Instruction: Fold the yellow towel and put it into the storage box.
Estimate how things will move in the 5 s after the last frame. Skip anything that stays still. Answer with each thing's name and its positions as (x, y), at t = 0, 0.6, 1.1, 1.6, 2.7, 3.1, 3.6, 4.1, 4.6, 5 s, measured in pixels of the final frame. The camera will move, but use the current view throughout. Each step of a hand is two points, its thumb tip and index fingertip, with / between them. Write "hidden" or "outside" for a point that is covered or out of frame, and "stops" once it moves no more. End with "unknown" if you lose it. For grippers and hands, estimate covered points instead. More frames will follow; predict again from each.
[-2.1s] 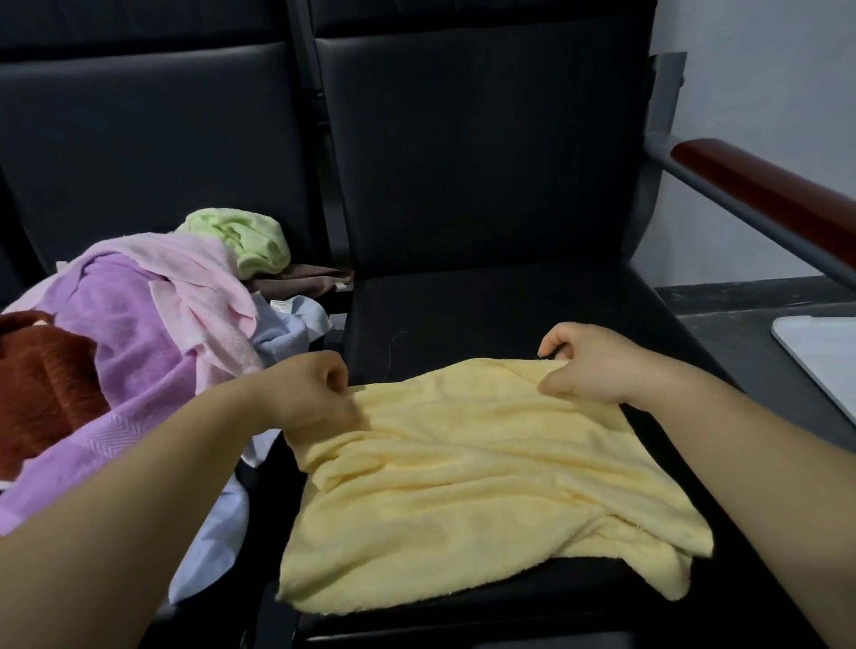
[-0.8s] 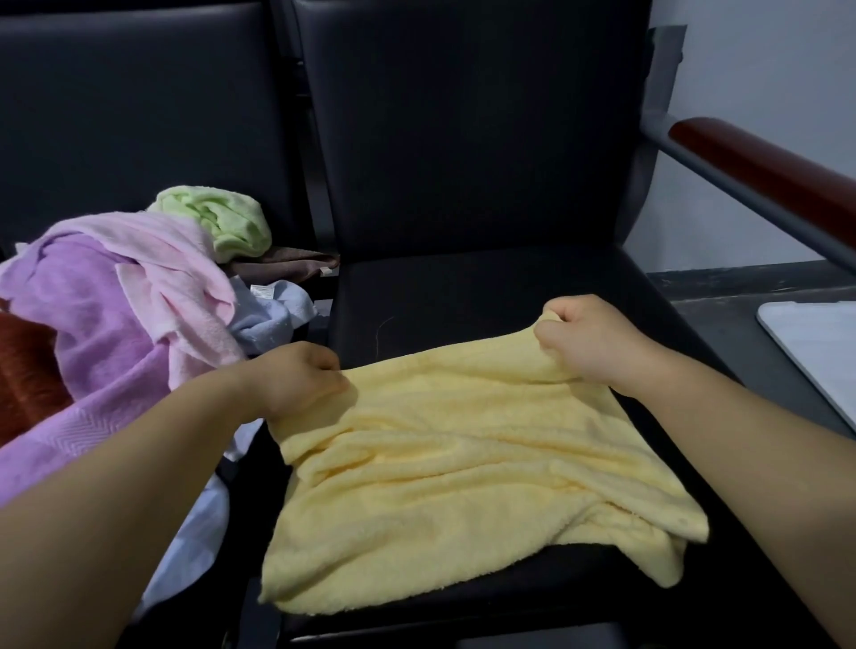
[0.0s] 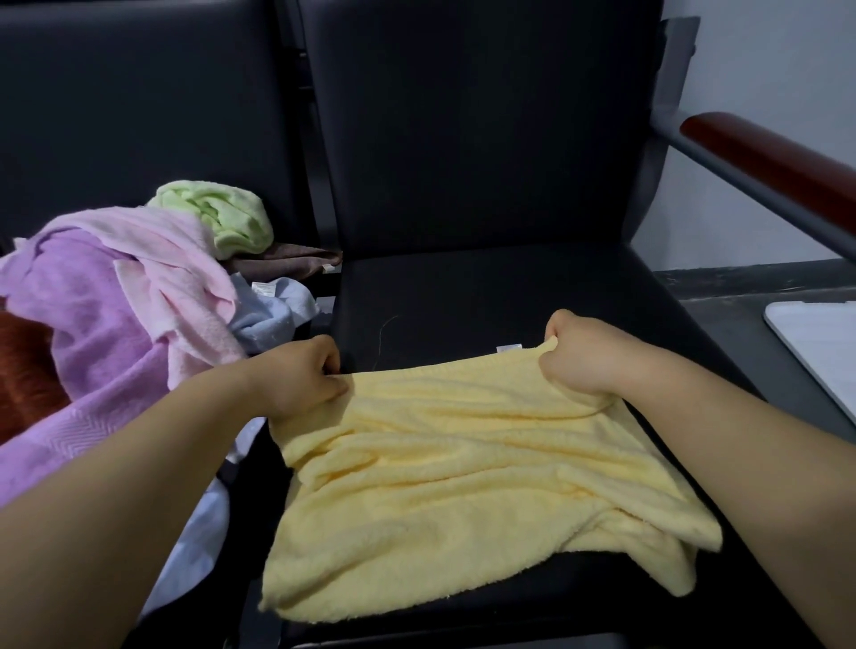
yellow towel: (476, 471) (463, 436) (467, 248) (478, 356) (500, 397) stops
left hand: (345, 379)/(329, 376) (301, 341)/(296, 351) (247, 178)/(264, 183) (306, 355)/(293, 355) (362, 320)/(358, 325) (467, 359)/(451, 333) (477, 373)/(467, 332) (478, 373)/(473, 338) stops
right hand: (558, 359)/(552, 349) (584, 338)/(583, 342) (631, 168)/(638, 151) (638, 338)/(663, 335) (618, 355)/(644, 369) (633, 365)/(631, 353) (614, 372)/(585, 330) (624, 384)/(646, 389) (621, 351)/(622, 328) (600, 359)/(597, 327)

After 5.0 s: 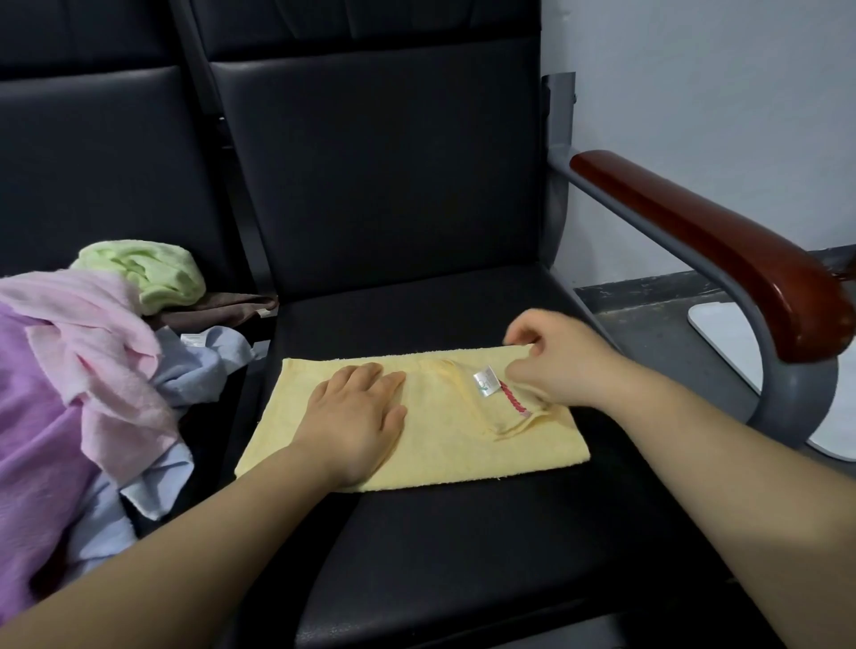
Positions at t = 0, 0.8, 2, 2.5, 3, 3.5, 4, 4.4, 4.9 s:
yellow towel: (421, 418) (423, 418) (391, 367) (408, 482) (409, 444) (414, 440) (423, 367) outside outside
left hand: (400, 400)/(399, 366) (415, 404)/(410, 391) (376, 470)/(392, 427) (320, 455)/(327, 455) (334, 374)/(341, 382) (349, 377)/(331, 393) (352, 340)/(351, 338) (790, 347)/(769, 341) outside/(852, 541)
right hand: (505, 376)/(501, 346) (514, 362)/(495, 361) (437, 480)/(441, 440) (453, 434)/(457, 438) (442, 372)/(464, 384) (441, 385)/(476, 390) (470, 324)/(472, 309) outside outside

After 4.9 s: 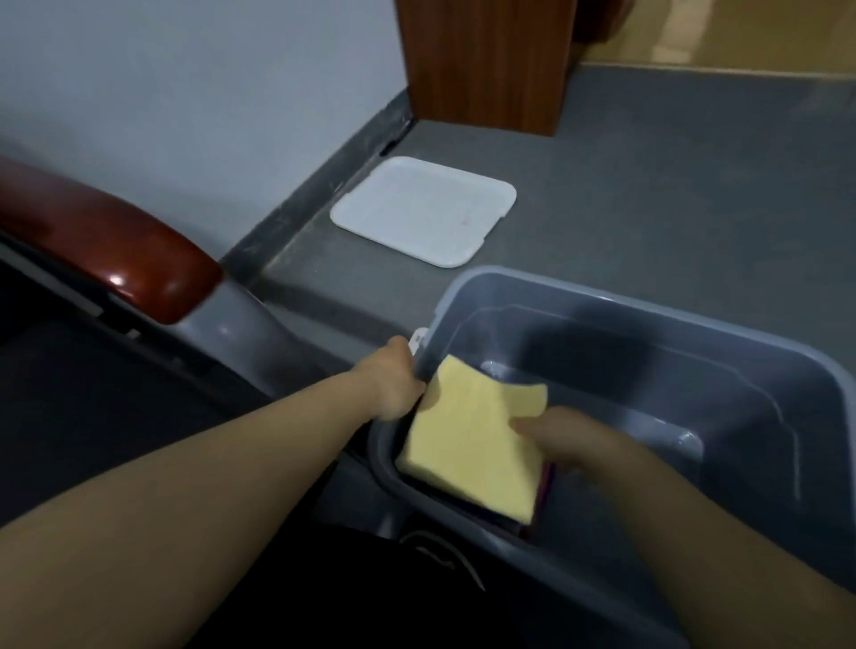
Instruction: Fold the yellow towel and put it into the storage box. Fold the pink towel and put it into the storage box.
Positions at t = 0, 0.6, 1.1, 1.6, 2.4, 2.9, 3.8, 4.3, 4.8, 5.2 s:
yellow towel: (476, 436) (370, 565) hidden hidden hidden hidden hidden hidden hidden hidden
left hand: (427, 376)/(410, 368) outside unknown
right hand: (511, 413)/(519, 426) (45, 504)/(54, 467) outside outside unknown

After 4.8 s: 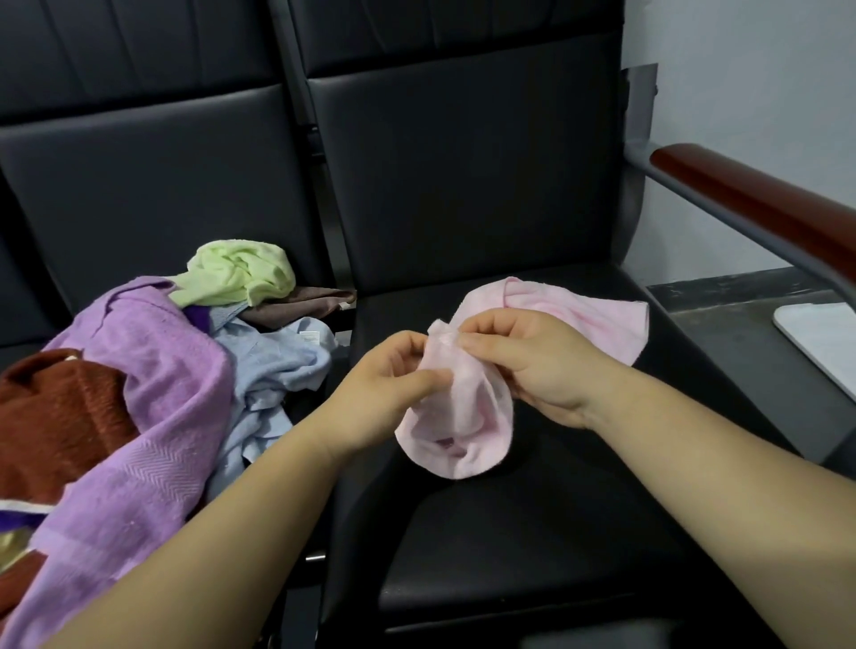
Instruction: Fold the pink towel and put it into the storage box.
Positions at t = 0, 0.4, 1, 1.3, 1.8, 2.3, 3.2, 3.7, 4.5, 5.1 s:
pink towel: (475, 381) (481, 342) (483, 374) (481, 374) (490, 375) (466, 372) (480, 368) (482, 373) (480, 362) (492, 364)
left hand: (449, 371)/(446, 365) (386, 317)/(388, 327) (425, 392)/(405, 381) (371, 363)/(383, 368) (380, 348)/(393, 346) (413, 366)/(400, 353) (405, 412)/(401, 383) (399, 414)/(396, 395) (404, 389)/(409, 361) (420, 398)/(404, 380)
right hand: (459, 339)/(450, 347) (457, 414)/(471, 415) (504, 363)/(513, 367) (510, 403)/(528, 392) (507, 383)/(518, 386) (518, 348)/(506, 354) (550, 340)/(524, 344) (536, 331)/(511, 331) (538, 335)/(525, 343) (535, 341)/(515, 316)

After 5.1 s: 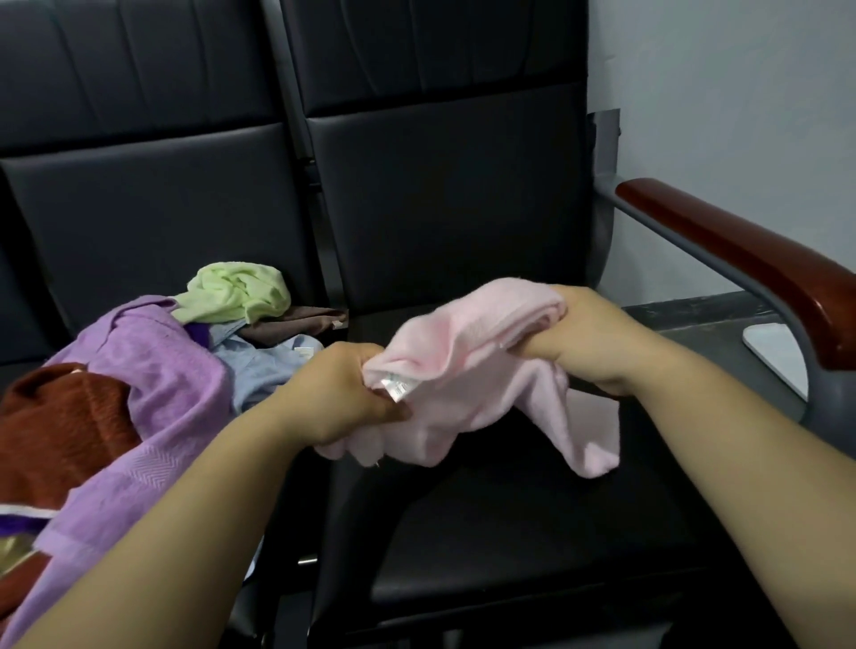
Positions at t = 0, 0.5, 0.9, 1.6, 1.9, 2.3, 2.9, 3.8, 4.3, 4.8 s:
pink towel: (471, 368) (456, 339) (421, 244) (450, 382) (460, 442) (476, 458) (482, 458) (481, 463) (481, 463) (468, 434)
left hand: (407, 401)/(392, 385) (392, 320)/(394, 287) (328, 198)/(328, 190) (396, 408)/(380, 394) (385, 455)/(389, 456) (387, 397)/(364, 413) (388, 435)/(376, 424) (365, 358)/(363, 365) (367, 368)/(358, 374) (331, 349)/(332, 363)
right hand: (510, 349)/(492, 327) (521, 298)/(495, 267) (514, 178)/(508, 176) (503, 405)/(516, 392) (531, 459)/(530, 463) (541, 400)/(557, 398) (566, 408)/(555, 391) (558, 361)/(567, 366) (570, 372)/(578, 369) (566, 323)/(559, 321)

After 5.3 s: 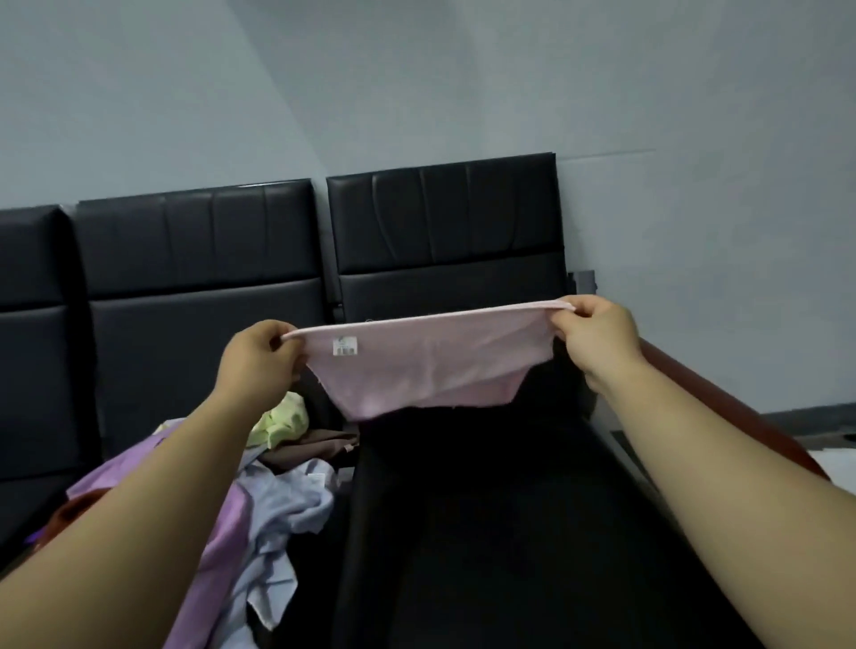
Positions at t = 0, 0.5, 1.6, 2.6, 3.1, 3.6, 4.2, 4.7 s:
pink towel: (431, 359) (458, 526) (459, 525) (467, 519) (457, 518) (457, 508) (448, 562) (450, 570)
left hand: (295, 338)/(304, 343) (315, 536)/(318, 540) (360, 485)/(352, 476) (425, 513)/(411, 490) (435, 506)/(426, 490) (427, 631)/(445, 592) (369, 567)/(372, 562) (376, 507)/(380, 501)
right hand: (555, 311)/(549, 305) (581, 508)/(577, 516) (540, 490)/(556, 495) (545, 484)/(527, 462) (518, 539)/(518, 550) (490, 590)/(482, 569) (490, 561)/(496, 564) (476, 513)/(475, 517)

